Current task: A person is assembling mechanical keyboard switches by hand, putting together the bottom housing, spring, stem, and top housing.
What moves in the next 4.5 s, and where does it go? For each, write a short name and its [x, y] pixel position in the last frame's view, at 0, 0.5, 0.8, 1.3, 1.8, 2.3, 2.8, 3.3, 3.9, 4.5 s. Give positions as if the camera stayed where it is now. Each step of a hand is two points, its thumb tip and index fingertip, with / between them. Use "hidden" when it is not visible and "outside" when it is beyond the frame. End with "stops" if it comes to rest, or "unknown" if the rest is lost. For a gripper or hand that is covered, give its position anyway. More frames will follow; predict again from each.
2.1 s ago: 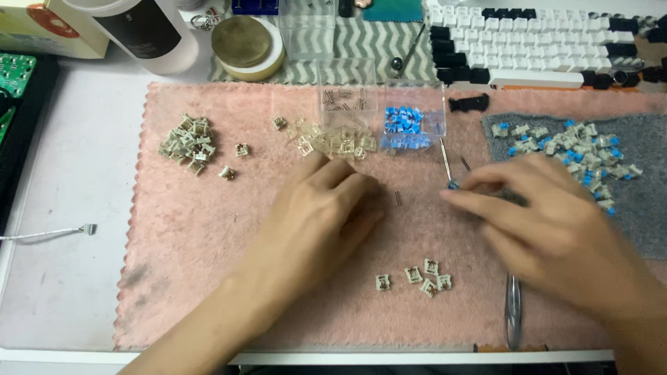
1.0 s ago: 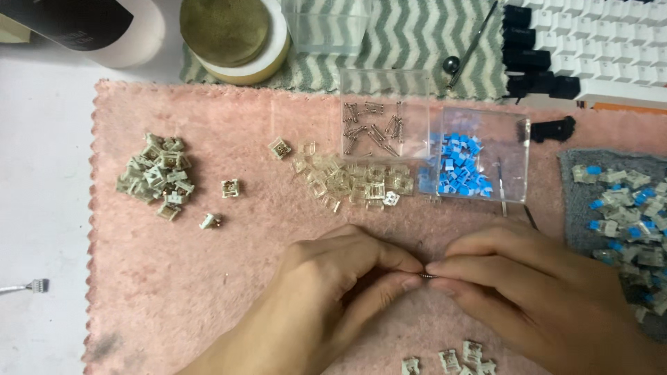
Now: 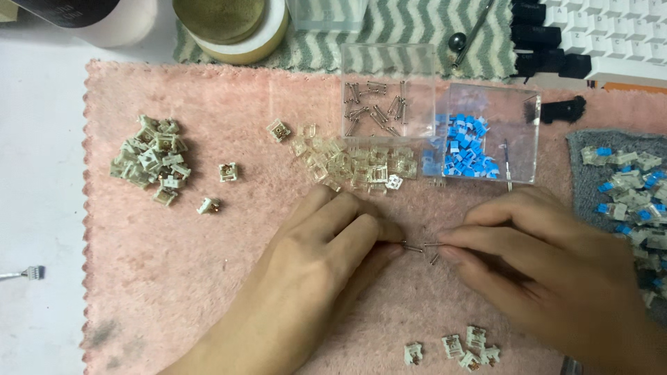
small metal spring: hidden hidden hidden [395, 120] [405, 130] [415, 142] [408, 237] [431, 244] [421, 238] [421, 238]
left hand: [402, 254]/[392, 251] [399, 286]/[349, 262] [387, 288]/[348, 274] [380, 251]/[366, 252] [383, 260]/[352, 266] [363, 227]/[357, 192] [393, 269]/[398, 252] [381, 248]/[373, 244] [369, 123]/[356, 144] [333, 169]/[348, 137]
right hand: [452, 254]/[444, 247] [453, 268]/[441, 242] [479, 296]/[451, 257] [412, 123]/[395, 114] [395, 129]/[412, 129] [428, 164]/[414, 138] [431, 247]/[427, 230] [452, 260]/[449, 249] [488, 254]/[468, 223] [454, 227]/[434, 159]

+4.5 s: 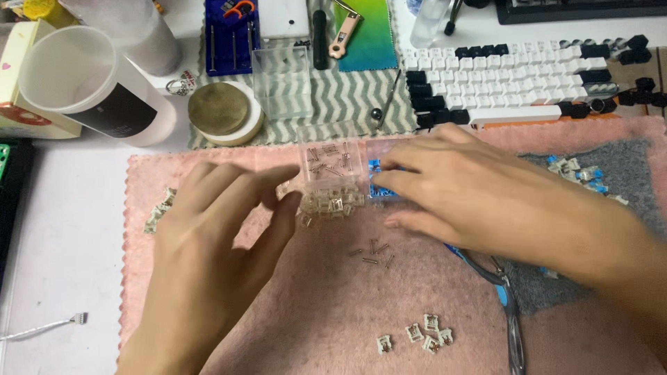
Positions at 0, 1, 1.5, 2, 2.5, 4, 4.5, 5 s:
bunch of blue switch stems: hidden hidden hidden hidden hidden [413, 192] [418, 261] [426, 261]
left hand: [292, 197]/[298, 179] [363, 228]/[373, 195] [374, 213]/[374, 207] [363, 212]/[367, 210] [364, 211]/[369, 207] [366, 218]/[378, 203] [380, 225]/[388, 211] [381, 252]/[394, 242]
right hand: [391, 234]/[370, 190] [399, 222]/[373, 201] [423, 223]/[390, 206] [430, 210]/[402, 206] [427, 217]/[398, 211] [422, 204]/[402, 194] [421, 276]/[410, 261] [444, 267]/[422, 253]

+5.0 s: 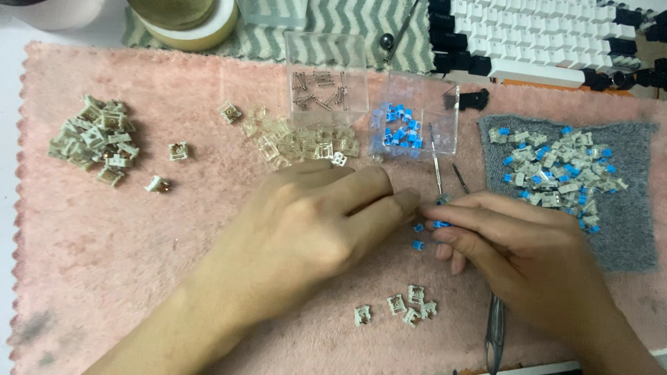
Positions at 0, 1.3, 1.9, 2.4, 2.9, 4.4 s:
left hand: [387, 213]/[406, 203] [384, 225]/[392, 224] [334, 235]/[340, 233] [207, 223]/[209, 229] [165, 233]/[157, 242] [251, 315]/[246, 268]
right hand: [447, 238]/[423, 219] [458, 257]/[444, 231] [467, 221]/[482, 211] [429, 142]/[429, 112] [311, 196]/[319, 138] [297, 306]/[264, 267]

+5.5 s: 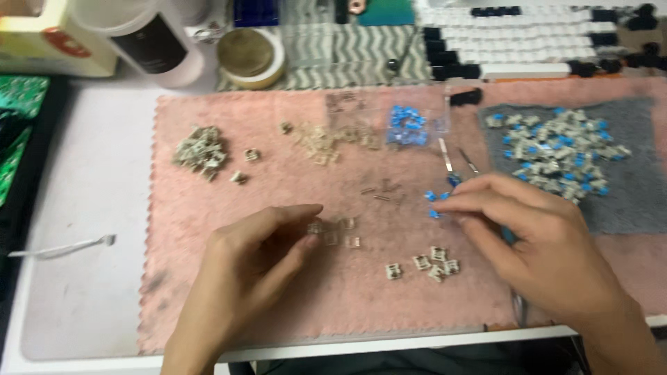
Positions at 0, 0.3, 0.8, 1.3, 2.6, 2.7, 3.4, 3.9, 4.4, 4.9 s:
blue and gray toothbrush: [509, 235] [508, 233] [517, 228] [583, 223] [490, 326] [483, 324] [575, 316] [590, 348] [488, 337] [472, 339]
clear switch top housing: [314, 227] [333, 231] [322, 230] [351, 250] [369, 278] [367, 275] [350, 242] [403, 262] [388, 267] [368, 268]
left hand: [314, 247]/[321, 219] [325, 250]/[330, 239] [316, 252]/[319, 226] [343, 261]/[355, 240] [365, 280]/[378, 259] [368, 279]/[375, 262] [344, 264]/[340, 243] [391, 278]/[397, 254] [386, 292]/[377, 254] [379, 297]/[359, 246]
right hand: [468, 220]/[433, 211] [527, 238]/[483, 227] [536, 244]/[506, 229] [543, 247]/[576, 228] [435, 306]/[424, 291] [428, 304]/[418, 291] [518, 270]/[507, 251] [541, 319]/[522, 287] [439, 302]/[427, 281] [421, 310]/[407, 288]

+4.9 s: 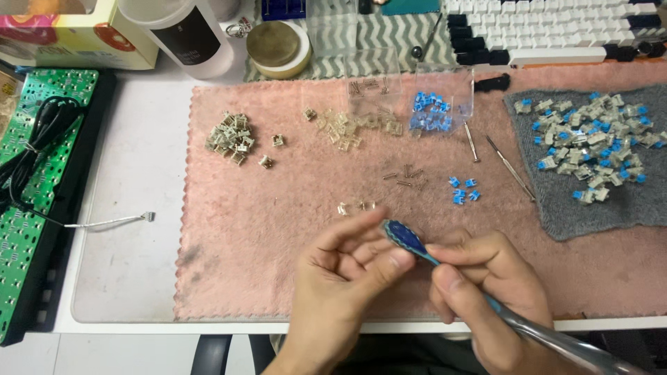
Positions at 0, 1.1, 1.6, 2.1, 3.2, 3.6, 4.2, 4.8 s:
blue and gray toothbrush: [502, 311] [503, 299] [482, 312] [527, 279] [501, 284] [498, 290] [497, 288] [517, 273]
clear switch top housing: [397, 239] [388, 233] [368, 244] [361, 218] [342, 248] stops
clear switch top housing: [364, 220] [364, 220] [364, 220] [364, 220] [383, 249] [382, 256] [380, 269] [367, 255]
left hand: [407, 269]/[389, 220] [381, 245]/[389, 233] [373, 258]/[356, 246] [362, 240]/[359, 226] [384, 271]/[394, 228] [396, 318]/[410, 246] [391, 295]/[393, 242] [379, 270]/[368, 206]
right hand: [450, 282]/[435, 261] [455, 276]/[446, 255] [432, 292]/[421, 276] [481, 255]/[472, 234] [445, 275]/[428, 259] [435, 302]/[420, 295] [440, 300]/[420, 289] [458, 273]/[441, 264]

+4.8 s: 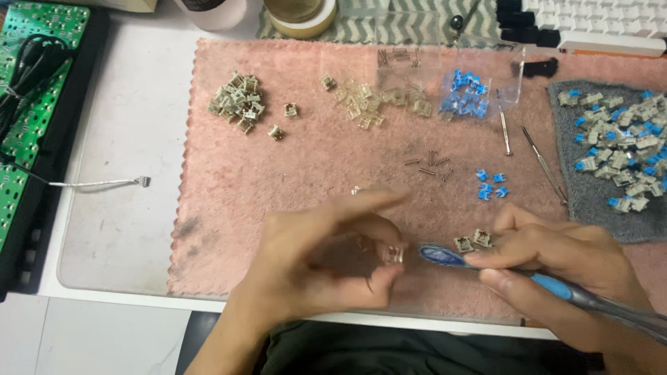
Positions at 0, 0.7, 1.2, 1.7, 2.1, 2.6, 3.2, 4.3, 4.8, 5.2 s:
blue and gray toothbrush: [554, 288] [536, 294] [556, 270] [535, 271] [525, 273] [526, 313] [538, 295] [517, 295] [543, 270] [533, 264]
clear switch top housing: [392, 254] [415, 235] [366, 242] stops
clear switch top housing: [356, 191] [356, 191] [356, 191] [356, 191] [351, 190] [416, 249] [422, 245] [392, 224] [351, 223] hidden
left hand: [403, 272]/[401, 199] [422, 268]/[421, 214] [350, 253]/[357, 247] [357, 235]/[339, 223] [344, 211]/[349, 160] [392, 276]/[396, 163] [402, 263]/[404, 182] [403, 246]/[399, 220] [350, 234]/[358, 227] [370, 214]/[366, 206]
right hand: [484, 278]/[466, 267] [483, 277]/[470, 254] [501, 241]/[487, 223] [479, 241]/[472, 219] [472, 247]/[466, 228] [473, 290]/[471, 267] [494, 282]/[479, 268] [460, 269]/[449, 252] [483, 244]/[469, 227] [473, 240]/[461, 224]

